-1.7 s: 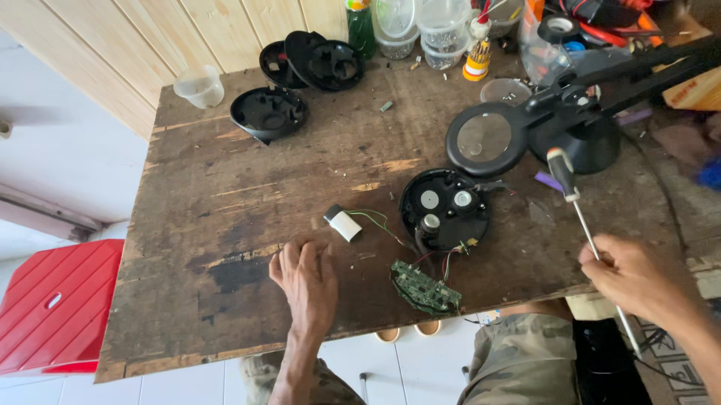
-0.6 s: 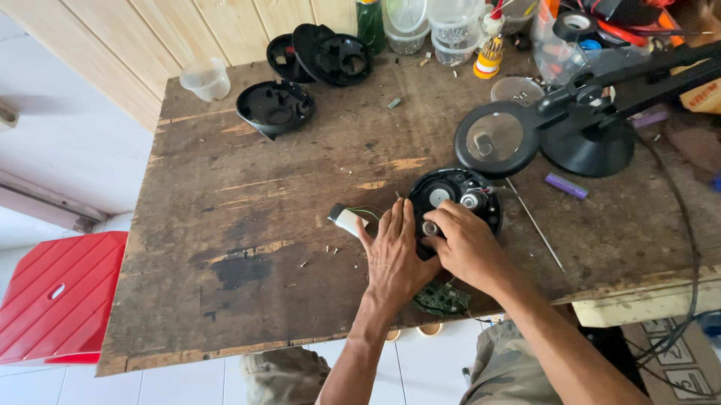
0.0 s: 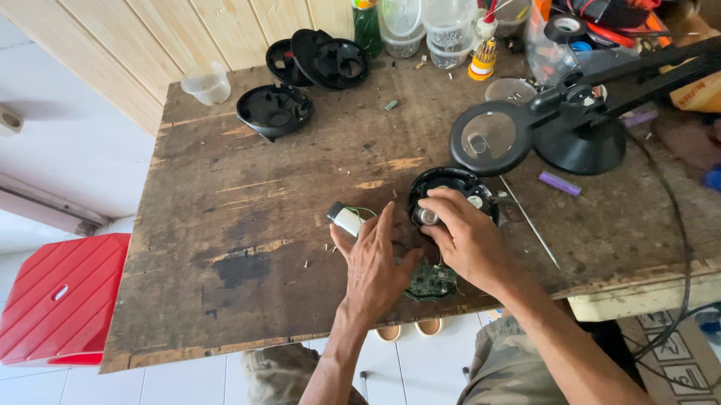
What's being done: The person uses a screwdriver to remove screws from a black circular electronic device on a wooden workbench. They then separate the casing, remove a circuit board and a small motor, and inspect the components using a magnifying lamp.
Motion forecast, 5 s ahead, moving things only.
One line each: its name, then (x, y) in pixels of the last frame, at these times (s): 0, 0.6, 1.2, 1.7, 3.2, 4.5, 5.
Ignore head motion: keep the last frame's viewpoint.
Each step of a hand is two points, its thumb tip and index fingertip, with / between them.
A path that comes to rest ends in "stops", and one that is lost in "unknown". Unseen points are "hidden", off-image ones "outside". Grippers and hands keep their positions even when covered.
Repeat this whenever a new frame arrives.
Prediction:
round black casing with speakers: (453, 205) (451, 208) (444, 201) (422, 140) (415, 175) stops
large green circuit board: (429, 281) (429, 281) (429, 281) (429, 281) (406, 276) (408, 281) (411, 278)
small round black and silver motor: (427, 215) (381, 250) (371, 230) stops
left hand: (416, 257)/(388, 203) (377, 268)/(374, 237) (338, 262)/(322, 239) (334, 261)/(320, 239) (384, 273)/(368, 237) (389, 275)/(395, 270) (424, 291)/(397, 253)
right hand: (420, 225)/(415, 205) (463, 259)/(463, 232) (462, 242)/(468, 226) (444, 179)/(448, 159) (414, 235)/(407, 214) (427, 232)/(427, 231) (433, 253)/(429, 252)

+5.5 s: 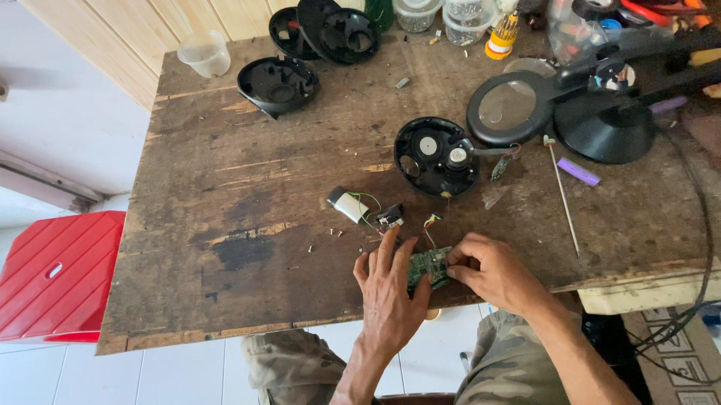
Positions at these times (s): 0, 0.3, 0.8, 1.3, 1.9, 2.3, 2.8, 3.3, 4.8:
large green circuit board: (428, 268) (436, 267) (435, 269) (428, 278) (394, 289) (392, 286) stops
small round black and silver motor: (390, 216) (390, 216) (390, 216) (390, 216) (390, 216) (390, 213) (432, 227) stops
left hand: (429, 276)/(416, 244) (428, 271)/(428, 254) (426, 271)/(429, 255) (414, 270)/(418, 255) (385, 264)/(387, 250) (382, 269)/(372, 242) (374, 264)/(375, 245) (381, 243)/(366, 219) (321, 251)/(316, 229)
right hand: (449, 272)/(450, 269) (451, 267)/(452, 268) (447, 268)/(458, 271) (482, 216)/(481, 211) (468, 226)/(461, 205) (406, 226)/(398, 194) (432, 233)/(437, 208) (428, 234)/(437, 210) (429, 238)/(438, 213)

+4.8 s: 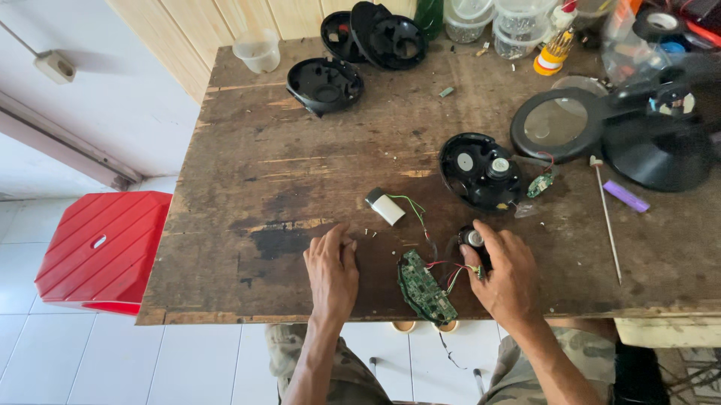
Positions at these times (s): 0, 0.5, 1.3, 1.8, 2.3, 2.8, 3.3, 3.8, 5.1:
black magnifying lamp: (617, 121) (617, 121) (617, 121) (617, 121) (620, 126) (638, 154) (648, 155) stops
small green circuit board: (541, 185) (541, 185) (541, 185) (541, 185) (541, 185) (532, 203) (526, 206) stops
bunch of small screws: (370, 233) (370, 233) (370, 233) (370, 233) (370, 233) (370, 233) (363, 241) (357, 249) (349, 237)
left hand: (353, 249)/(350, 227) (370, 254)/(355, 236) (356, 243)/(367, 239) (345, 234)/(347, 231) (365, 247)/(361, 231) (371, 245)/(375, 233) (370, 240)/(368, 244) (347, 260)/(350, 242) (343, 245)/(345, 235)
right hand: (463, 247)/(475, 223) (463, 248)/(474, 223) (473, 246)/(485, 220) (522, 237)/(520, 219) (621, 121)/(625, 66) (660, 140)/(643, 112) (616, 162)/(615, 126) (381, 246)/(373, 253) (376, 237)/(367, 242)

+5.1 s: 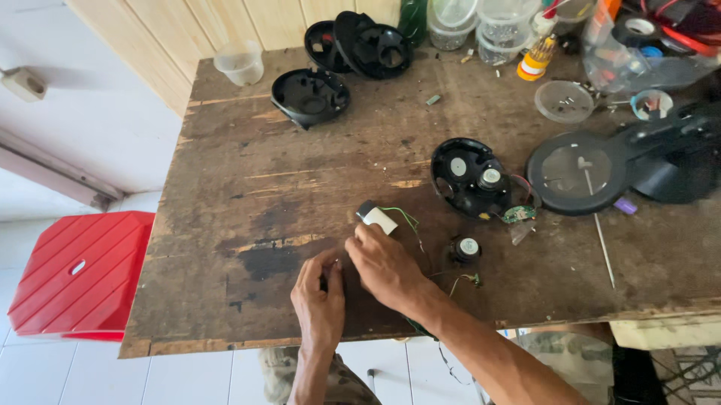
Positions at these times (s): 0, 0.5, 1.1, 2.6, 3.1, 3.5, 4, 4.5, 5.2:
large green circuit board: (419, 323) (419, 323) (419, 323) (419, 323) (423, 306) (382, 270) (393, 275) (372, 250) (393, 247)
small round black and silver motor: (466, 249) (466, 249) (466, 249) (466, 249) (466, 249) (466, 249) (465, 259) (443, 270) (445, 295)
bunch of small screws: (341, 256) (356, 232) (410, 201) (577, 84) (564, 106) stops
left hand: (336, 264)/(337, 254) (352, 240)/(353, 238) (405, 201)/(405, 217) (352, 262)/(355, 253) (409, 299)/(392, 276) (368, 267)/(360, 254) (389, 278)/(378, 247) (355, 247)/(353, 234) (376, 235)/(376, 223)
right hand: (369, 253)/(360, 259) (364, 236)/(355, 230) (419, 203)/(408, 196) (594, 80)/(579, 78) (510, 258)/(502, 244) (458, 288)/(453, 274) (459, 266)/(462, 246) (444, 266)/(447, 262) (417, 248)/(422, 217)

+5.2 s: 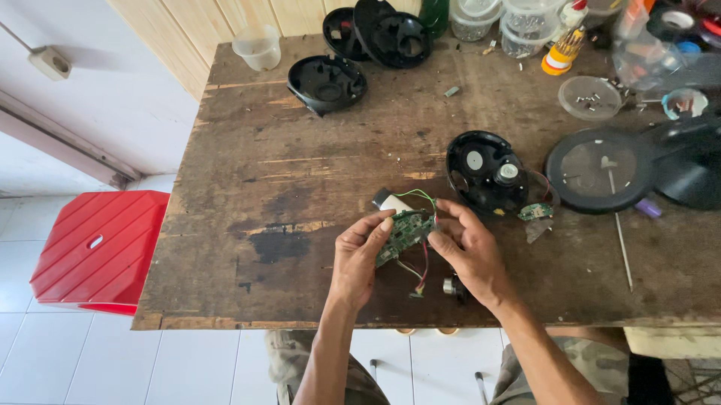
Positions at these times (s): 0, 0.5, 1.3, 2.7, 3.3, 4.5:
large green circuit board: (403, 234) (405, 233) (400, 235) (403, 241) (400, 252) (395, 257)
left hand: (387, 222)/(388, 210) (399, 253)/(391, 229) (385, 246)/(383, 225) (389, 247)/(385, 228) (388, 256)/(382, 238) (385, 264)/(375, 244)
right hand: (428, 237)/(434, 206) (444, 224)/(448, 207) (504, 250)/(505, 234) (627, 189)/(616, 186) (653, 52)/(680, 30) outside

